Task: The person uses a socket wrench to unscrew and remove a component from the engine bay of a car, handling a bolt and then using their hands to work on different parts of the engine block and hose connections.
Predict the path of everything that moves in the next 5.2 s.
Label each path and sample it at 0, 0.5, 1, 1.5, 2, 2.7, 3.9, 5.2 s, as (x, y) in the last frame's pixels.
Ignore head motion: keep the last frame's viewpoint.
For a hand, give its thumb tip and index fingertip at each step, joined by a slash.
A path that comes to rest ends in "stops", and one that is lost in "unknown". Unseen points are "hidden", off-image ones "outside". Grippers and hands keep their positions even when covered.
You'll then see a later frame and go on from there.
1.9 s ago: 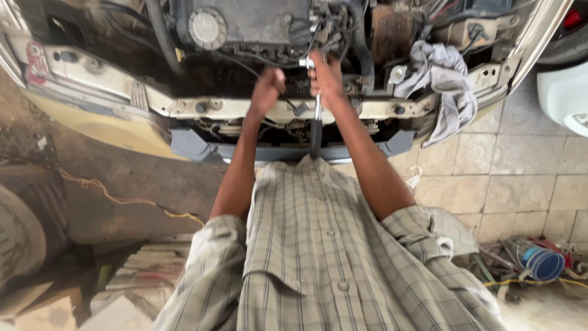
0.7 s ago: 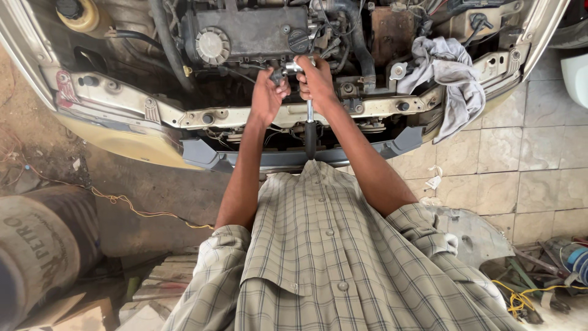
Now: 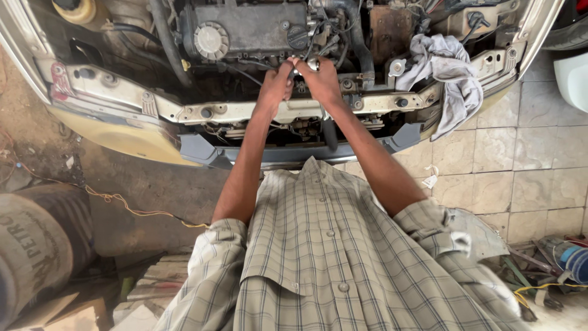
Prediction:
ratchet wrench with black grip: (323, 109) (318, 114) (306, 73) (321, 95) (352, 109) (399, 109) (460, 80) (459, 75)
metal socket with extension bar: (288, 70) (291, 66) (288, 74) (284, 50) (259, 65) (271, 66) hidden hidden
left hand: (289, 60)/(284, 82) (292, 60)/(297, 74) (283, 61)/(282, 79) (276, 45)/(277, 65) (258, 53)/(257, 72) (279, 52)/(274, 51) (331, 50)/(332, 31) (325, 49)/(320, 28)
right hand: (297, 60)/(303, 65) (302, 53)/(308, 71) (292, 64)/(302, 64) (291, 35)/(298, 50) (341, 56)/(342, 65) (389, 79)/(403, 79) (432, 49)/(437, 48) (430, 47)/(435, 50)

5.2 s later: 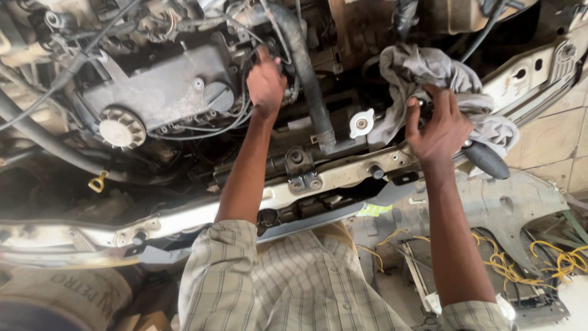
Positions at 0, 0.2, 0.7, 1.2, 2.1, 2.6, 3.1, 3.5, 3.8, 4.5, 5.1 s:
ratchet wrench with black grip: (464, 144) (467, 146) (452, 148) (445, 144) hidden hidden hidden hidden hidden hidden hidden
left hand: (277, 74)/(260, 49) (275, 75)/(261, 47) (272, 73)/(261, 63) (284, 68)/(272, 54) (285, 67)/(273, 71) (281, 73)/(262, 86) (284, 73)/(266, 79) (259, 81)/(251, 80) (219, 190)/(218, 163) (123, 218)/(121, 216) (125, 214)/(129, 218)
right hand: (414, 97)/(425, 92) (416, 99)/(428, 90) (411, 106)/(424, 98) (409, 102)/(423, 95) outside unknown

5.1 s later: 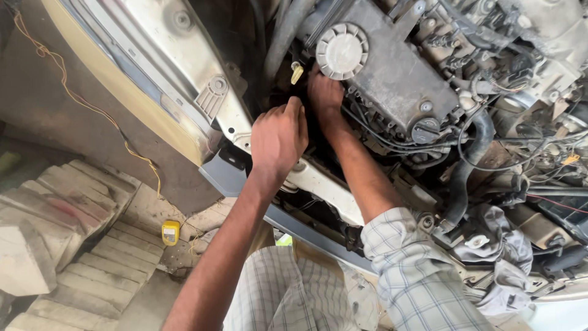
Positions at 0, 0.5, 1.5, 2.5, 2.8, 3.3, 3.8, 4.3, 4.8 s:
metal socket with extension bar: hidden hidden (415, 174) (442, 287) (451, 246) (405, 218) (359, 203) (381, 164) (361, 165)
left hand: (301, 112)/(295, 115) (299, 111)/(295, 111) (306, 116)/(303, 109) (454, 307)/(482, 318) (467, 265)/(464, 255) (421, 231)/(409, 220) (366, 215)/(359, 200) (342, 196)/(342, 176) (346, 179)/(336, 168)
right hand: (313, 79)/(322, 68) (318, 85)/(319, 68) (432, 179)/(413, 184) (431, 260)/(443, 256) (445, 261)/(432, 250) (403, 233)/(389, 239) (361, 212)/(358, 207) (372, 177)/(374, 171) (355, 174)/(355, 185)

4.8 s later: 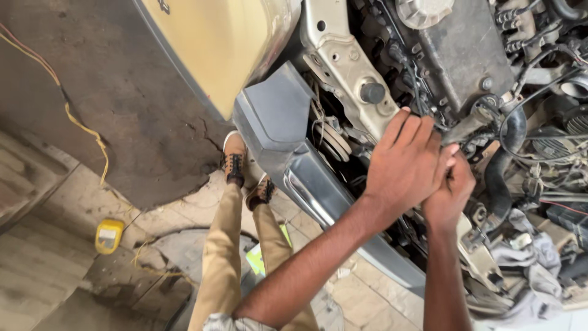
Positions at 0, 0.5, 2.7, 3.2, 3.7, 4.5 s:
ratchet wrench with black grip: hidden hidden hidden outside (411, 125) (408, 95)
metal socket with extension bar: (457, 134) (472, 116) (485, 137) (437, 146) hidden hidden
left hand: (458, 146)/(427, 135) (470, 136)/(440, 125) (483, 151)/(477, 132) (440, 161)/(417, 155) (423, 197)/(409, 197) (445, 182)/(424, 190)
right hand: (450, 145)/(438, 162) (463, 139)/(448, 142) outside outside (425, 124)/(416, 109) (430, 90)/(443, 82)

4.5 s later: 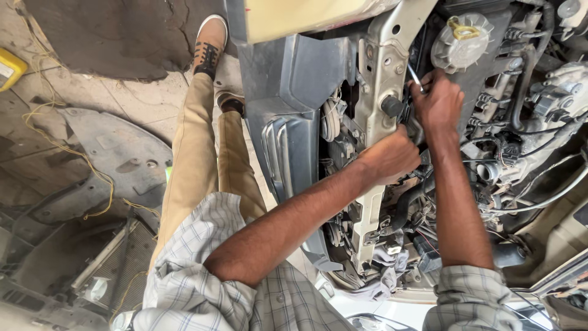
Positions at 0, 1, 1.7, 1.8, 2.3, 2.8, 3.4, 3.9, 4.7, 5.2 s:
ratchet wrench with black grip: (418, 83) hidden (402, 52) (415, 50) (423, 56) (422, 68) (404, 61) hidden hidden hidden
round ribbed grey cap: (462, 42) (463, 30) (481, 117) (487, 129) (487, 142) (478, 156) (484, 148) (479, 152) (475, 154) (486, 151)
left hand: (401, 160)/(385, 162) (467, 95)/(469, 41) (475, 160)/(515, 110) (469, 167)/(508, 119) (474, 183)/(504, 140) (462, 195)/(496, 153) (471, 185)/(503, 141) (464, 197)/(500, 151) (459, 196)/(496, 150) (467, 196)/(505, 148)
right hand: (415, 84)/(425, 82) (439, 89)/(443, 76) (402, 60)/(415, 70) (410, 60)/(420, 73) (415, 67)/(430, 78) (410, 65)/(419, 80) (401, 65)/(402, 84) (401, 65)/(403, 82) (414, 64)/(415, 81) (415, 67)/(414, 84)

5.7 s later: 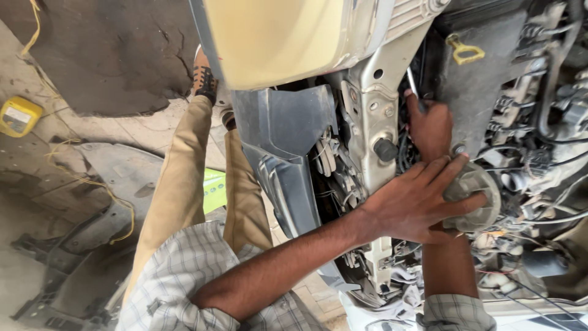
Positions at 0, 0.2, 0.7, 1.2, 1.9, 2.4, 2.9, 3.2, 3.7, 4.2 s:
ratchet wrench with black grip: (413, 86) (406, 90) (385, 83) (438, 186) (442, 312) (439, 266) (438, 236) (435, 244) (492, 267) (492, 267)
metal socket with extension bar: hidden hidden hidden hidden hidden hidden hidden (382, 176) (420, 133) (413, 96)
round ribbed grey cap: (469, 198) (464, 197) (475, 179) (511, 209) (463, 118) (479, 105) stops
left hand: (457, 240)/(487, 195) (453, 239)/(484, 195) (461, 223)/(484, 174) (482, 225)/(471, 174) (437, 122)/(470, 93) (408, 128)/(412, 107) (378, 134)/(361, 117) (391, 183)/(376, 165) (422, 165)/(419, 160) (392, 200)/(403, 178)
right hand: (409, 92)/(411, 114) (401, 92)/(398, 122) (391, 121)/(396, 141) (425, 195)/(423, 205) (408, 302)/(394, 305) (419, 237)/(424, 235) (417, 235)/(425, 239) (417, 240)/(426, 246) (454, 245)/(466, 244) (413, 108)/(407, 99)

